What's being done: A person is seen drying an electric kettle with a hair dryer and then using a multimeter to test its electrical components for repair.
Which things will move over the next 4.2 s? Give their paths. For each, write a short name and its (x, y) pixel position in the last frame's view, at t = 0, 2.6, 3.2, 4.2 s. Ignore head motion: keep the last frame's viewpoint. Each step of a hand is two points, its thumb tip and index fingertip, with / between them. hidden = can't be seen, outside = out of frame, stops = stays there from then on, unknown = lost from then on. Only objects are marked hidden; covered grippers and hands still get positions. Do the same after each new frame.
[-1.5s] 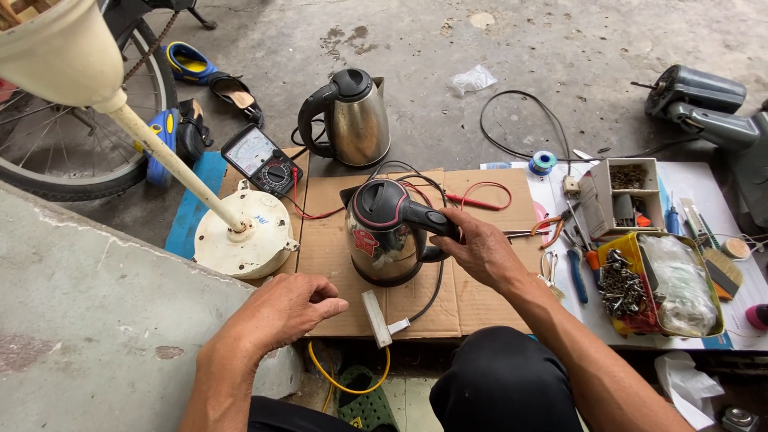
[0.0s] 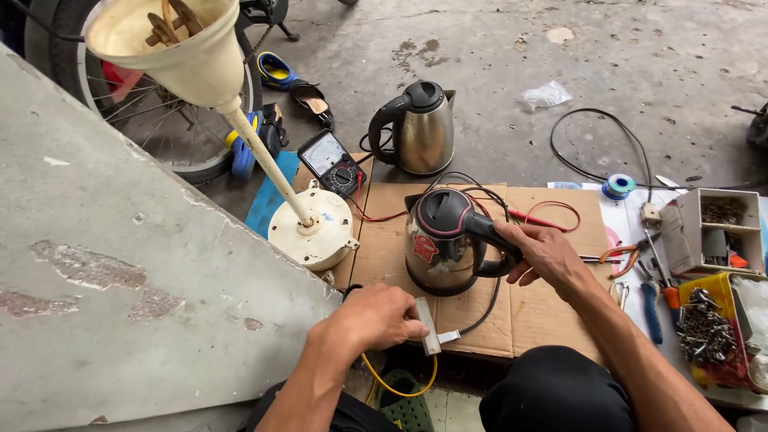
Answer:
white power socket strip: (427, 326) (432, 318) (488, 306) (488, 306)
left hand: (421, 333)/(415, 330) (425, 353)/(421, 329) (601, 394)/(592, 395) outside
right hand: (495, 223)/(496, 240) outside outside outside

